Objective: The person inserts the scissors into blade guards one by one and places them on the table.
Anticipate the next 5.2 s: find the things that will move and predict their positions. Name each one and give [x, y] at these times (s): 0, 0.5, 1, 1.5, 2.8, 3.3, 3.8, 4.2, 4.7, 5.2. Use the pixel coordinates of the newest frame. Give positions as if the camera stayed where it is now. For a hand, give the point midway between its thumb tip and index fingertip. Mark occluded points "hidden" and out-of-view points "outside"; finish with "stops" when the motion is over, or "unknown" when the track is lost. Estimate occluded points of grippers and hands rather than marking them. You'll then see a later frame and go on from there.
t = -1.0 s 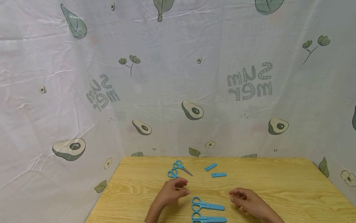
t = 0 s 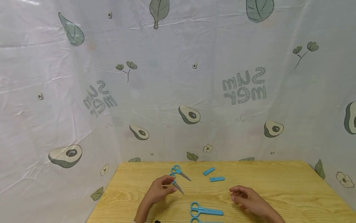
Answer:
left hand: [179, 184] [176, 181] [173, 178] [173, 176] [176, 175] [178, 176] [178, 178] [177, 181] [177, 183] [177, 184]
right hand: [234, 192] [234, 189] [233, 187] [232, 184] [224, 179] [222, 179] [221, 180] [221, 180] [221, 182] [222, 184]

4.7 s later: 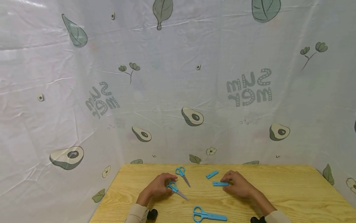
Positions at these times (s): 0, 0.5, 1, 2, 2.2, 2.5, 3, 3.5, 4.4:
blue blade guard: [221, 184] [221, 186] [222, 186] [223, 185] [224, 185] [227, 184] [230, 185] [233, 185] [233, 186]
right hand: [224, 186] [226, 188] [226, 188] [227, 187] [228, 187] [229, 186] [233, 186] [236, 185] [236, 186]

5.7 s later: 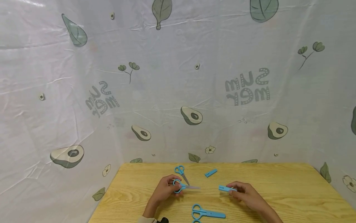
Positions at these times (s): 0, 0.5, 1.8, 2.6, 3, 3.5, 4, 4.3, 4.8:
blue-handled scissors: [184, 187] [187, 187] [192, 187] [193, 189] [195, 191] [196, 192] stops
blue blade guard: [227, 189] [224, 189] [219, 192] [218, 192] [216, 193] [215, 194] stops
left hand: [185, 183] [188, 184] [192, 184] [194, 185] [196, 187] [198, 188] stops
right hand: [231, 188] [229, 189] [224, 191] [222, 191] [221, 192] [220, 193] stops

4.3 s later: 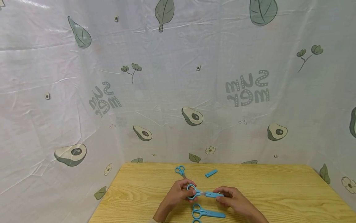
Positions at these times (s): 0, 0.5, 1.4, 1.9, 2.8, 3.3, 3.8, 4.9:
left hand: [200, 189] [200, 188] [200, 189] [200, 190] [202, 191] [203, 191] [205, 193] [205, 194]

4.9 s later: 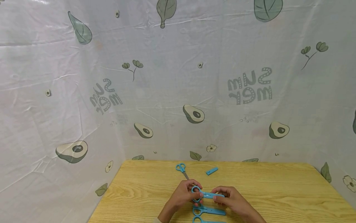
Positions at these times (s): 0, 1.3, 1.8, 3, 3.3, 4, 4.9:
left hand: [206, 192] [201, 188] [198, 188] [199, 190] [199, 190] [193, 183] [189, 179]
right hand: [215, 194] [218, 193] [219, 193] [224, 196] [226, 195] [231, 189] [233, 186]

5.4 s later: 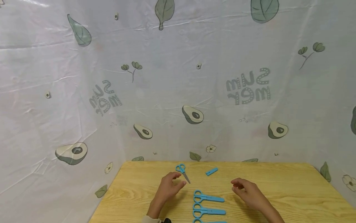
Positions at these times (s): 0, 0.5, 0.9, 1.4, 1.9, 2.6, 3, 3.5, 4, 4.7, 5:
left hand: [187, 178] [185, 177] [184, 175] [183, 172] [183, 172] [184, 172] [184, 170] [185, 168] [186, 169] stops
right hand: [234, 185] [234, 184] [231, 184] [229, 181] [225, 179] [225, 177] [223, 174] [222, 171] [221, 170] [217, 170] [217, 171]

